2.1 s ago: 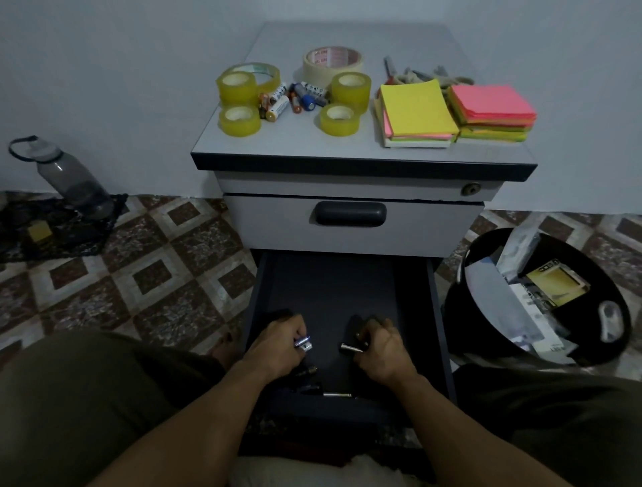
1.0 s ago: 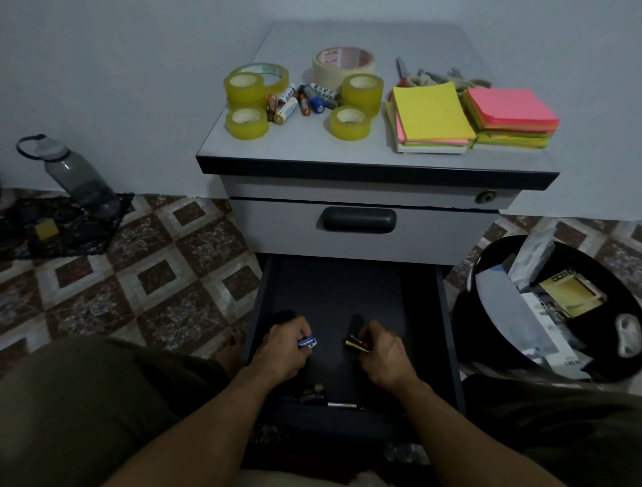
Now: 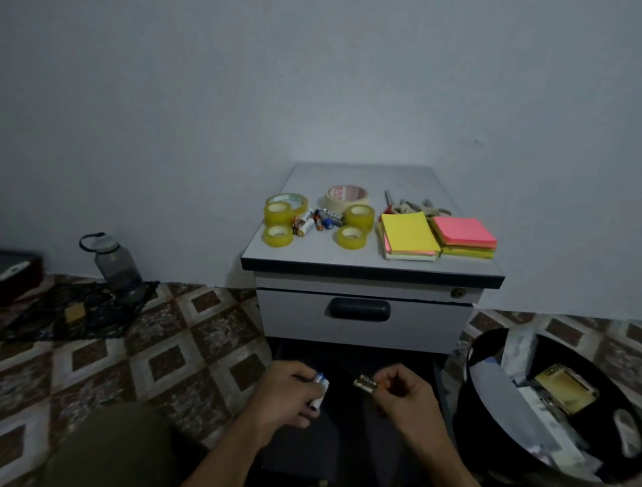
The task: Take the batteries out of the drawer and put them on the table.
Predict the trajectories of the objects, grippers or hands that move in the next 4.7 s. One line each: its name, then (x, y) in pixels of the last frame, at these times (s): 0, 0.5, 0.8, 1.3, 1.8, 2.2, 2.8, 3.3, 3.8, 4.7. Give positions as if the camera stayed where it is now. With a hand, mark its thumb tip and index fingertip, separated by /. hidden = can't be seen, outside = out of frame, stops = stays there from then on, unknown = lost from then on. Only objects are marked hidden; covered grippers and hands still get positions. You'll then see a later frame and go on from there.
bunch of blue and white batteries: (318, 390) (302, 241) (315, 220) (318, 228) (318, 228) (322, 232) stops
bunch of black and gold batteries: (365, 384) (386, 261) (385, 220) (385, 225) (383, 228) (375, 213) (321, 204) (320, 211) (322, 218) (322, 218)
left hand: (324, 388)/(324, 382) (308, 242)/(304, 237) (325, 212)/(316, 212) (324, 216)/(310, 205) (332, 217)/(308, 210) (301, 195)/(297, 201) (303, 245)/(279, 200) (307, 247)/(282, 199) (291, 239)/(266, 204) outside/(327, 469)
right hand: (366, 392)/(374, 392) (391, 269)/(395, 263) (394, 225)/(394, 217) (393, 229)/(395, 221) (393, 232)/(393, 224) (384, 219)/(384, 211) (325, 200)/(330, 203) (324, 210)/(329, 210) (362, 197)/(357, 193) outside/(375, 475)

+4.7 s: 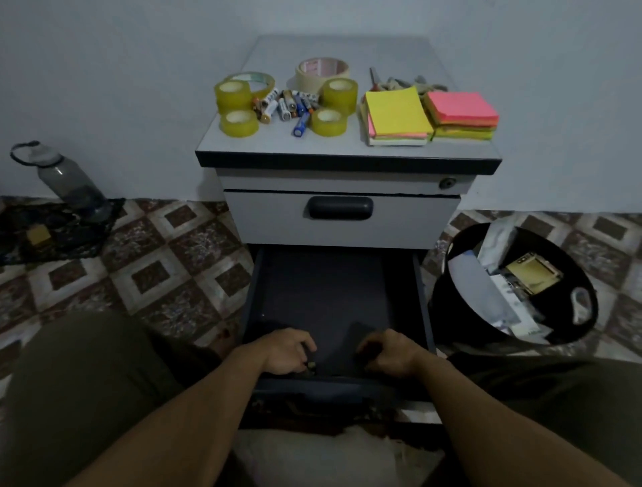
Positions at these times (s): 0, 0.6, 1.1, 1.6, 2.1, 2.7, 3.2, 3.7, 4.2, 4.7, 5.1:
bunch of black batteries: (310, 365) (315, 369) (317, 369) (315, 340) (307, 280) (263, 88) (282, 98) (281, 101) (270, 96) stops
bunch of copper and dark batteries: hidden (350, 371) (352, 370) (349, 347) (354, 287) (339, 85) (336, 83) (334, 75) (307, 80) (287, 83) (289, 87)
left hand: (302, 370)/(312, 354) (302, 365)/(319, 363) (305, 368)/(321, 367) (314, 344)/(321, 334) (307, 286)/(309, 275) (263, 87)/(263, 78) (274, 86)/(269, 85) (279, 96)/(263, 78) (242, 58)/(247, 67) (230, 87)/(224, 79) (230, 86)/(223, 78)
right hand: (369, 368)/(356, 355) (358, 371)/(343, 360) (358, 371)/(344, 368) (354, 354)/(348, 341) (352, 290)/(353, 284) (342, 92)/(344, 81) (335, 92)/(334, 81) (335, 83)/(335, 73) (301, 77)/(308, 75) (293, 77)/(301, 89) (300, 83)/(300, 90)

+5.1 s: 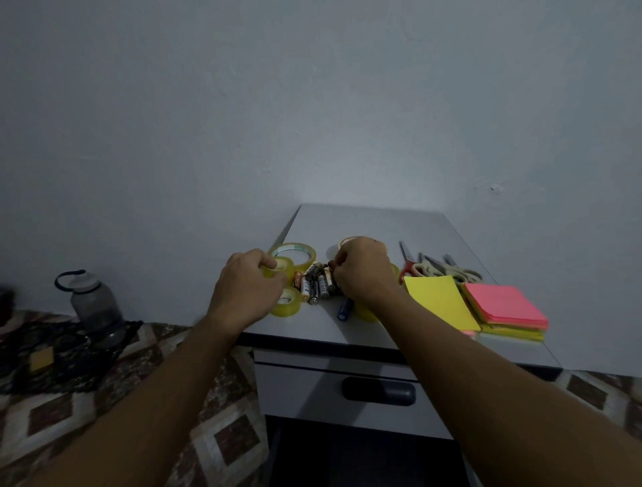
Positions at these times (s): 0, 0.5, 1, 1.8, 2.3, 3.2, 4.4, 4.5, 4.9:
left hand: (280, 269)/(275, 260) (283, 266)/(286, 259) outside outside outside outside outside outside outside
right hand: (342, 264)/(341, 269) (361, 259)/(357, 247) outside/(408, 485) outside outside outside outside outside outside

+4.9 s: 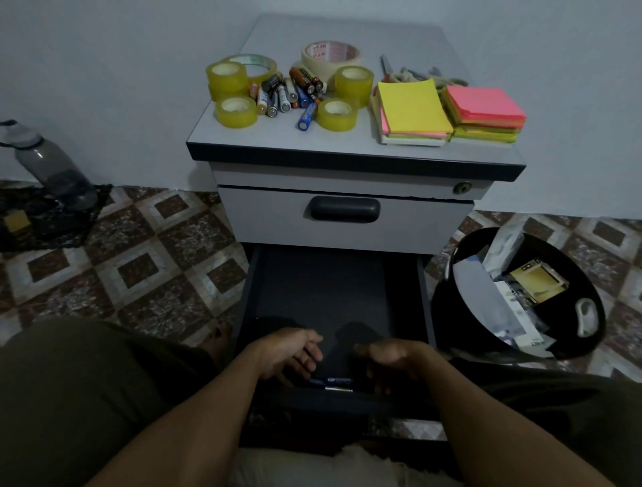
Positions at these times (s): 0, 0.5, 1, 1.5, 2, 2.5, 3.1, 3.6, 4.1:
bunch of blue and gold batteries: (312, 382) (311, 369) (314, 355) (305, 337) (332, 326) (330, 326) (322, 323) (322, 299) (286, 209)
bunch of black and orange batteries: hidden hidden hidden (368, 360) (368, 337) (368, 334) (367, 326) (366, 306) (362, 206)
blue battery: (339, 381) (339, 381) (337, 356) (349, 321) stops
left hand: (318, 338)/(320, 360) (318, 324)/(323, 343) (315, 315)/(318, 330) (307, 356)/(305, 325) (330, 330)/(333, 298) (329, 338)/(325, 326) (324, 332)/(318, 333) (324, 304)/(319, 307) (295, 223)/(286, 224)
right hand: (354, 344)/(366, 367) (356, 323)/(360, 354) (365, 308)/(361, 340) (372, 341)/(373, 321) (370, 339)/(373, 323) (367, 334)/(369, 329) (367, 330)/(367, 329) (366, 316)/(373, 309) (367, 216)/(375, 208)

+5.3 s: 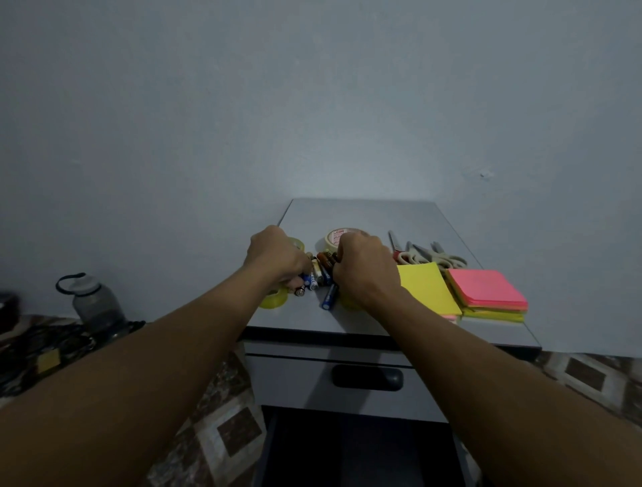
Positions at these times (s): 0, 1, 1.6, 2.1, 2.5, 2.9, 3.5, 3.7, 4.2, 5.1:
orange battery: hidden hidden hidden hidden outside outside outside outside outside (295, 310)
blue battery: outside outside outside outside outside outside outside outside outside (376, 336)
left hand: (313, 263)/(288, 258) (295, 249)/(289, 257) (344, 460)/(346, 465) outside outside outside outside outside outside (290, 325)/(290, 313)
right hand: (345, 263)/(345, 258) (371, 240)/(367, 237) (422, 486)/(411, 475) outside outside outside outside outside outside (383, 339)/(395, 331)

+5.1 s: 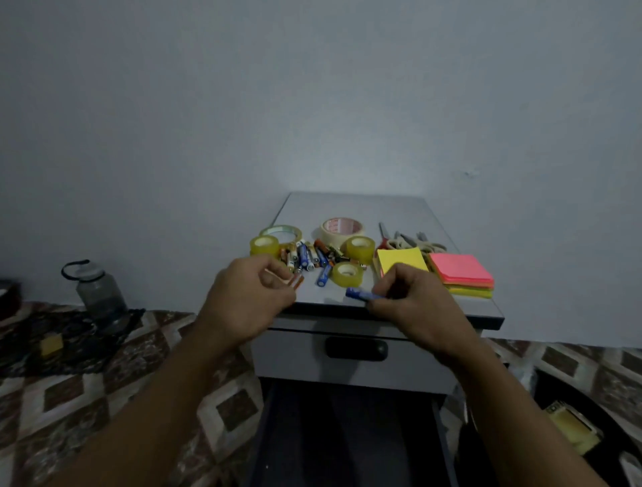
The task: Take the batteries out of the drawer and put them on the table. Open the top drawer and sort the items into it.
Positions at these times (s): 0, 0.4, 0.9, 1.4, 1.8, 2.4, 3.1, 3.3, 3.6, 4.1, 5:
orange battery: (295, 281) (306, 233) (310, 242) stops
blue battery: (362, 295) (347, 243) (342, 247) (342, 246) (342, 247) (345, 251) stops
gray drawer with dark interior: (348, 442) (348, 442) (348, 442) (348, 442) (348, 442) (348, 442) outside outside (353, 475) (353, 417) (349, 403)
left hand: (290, 294)/(290, 283) (303, 235)/(303, 231) (311, 238)/(308, 236) (308, 225)/(309, 227) (304, 221)/(307, 224) (296, 284)/(297, 284) outside outside (305, 445)/(314, 454) (313, 393)/(291, 391) (320, 369)/(287, 352)
right hand: (370, 306)/(379, 299) (347, 245)/(358, 244) (343, 244)/(352, 242) (346, 245)/(353, 246) (345, 242)/(352, 246) (387, 290)/(380, 290) outside outside (395, 468)/(388, 476) (403, 412)/(409, 406) (374, 363)/(381, 356)

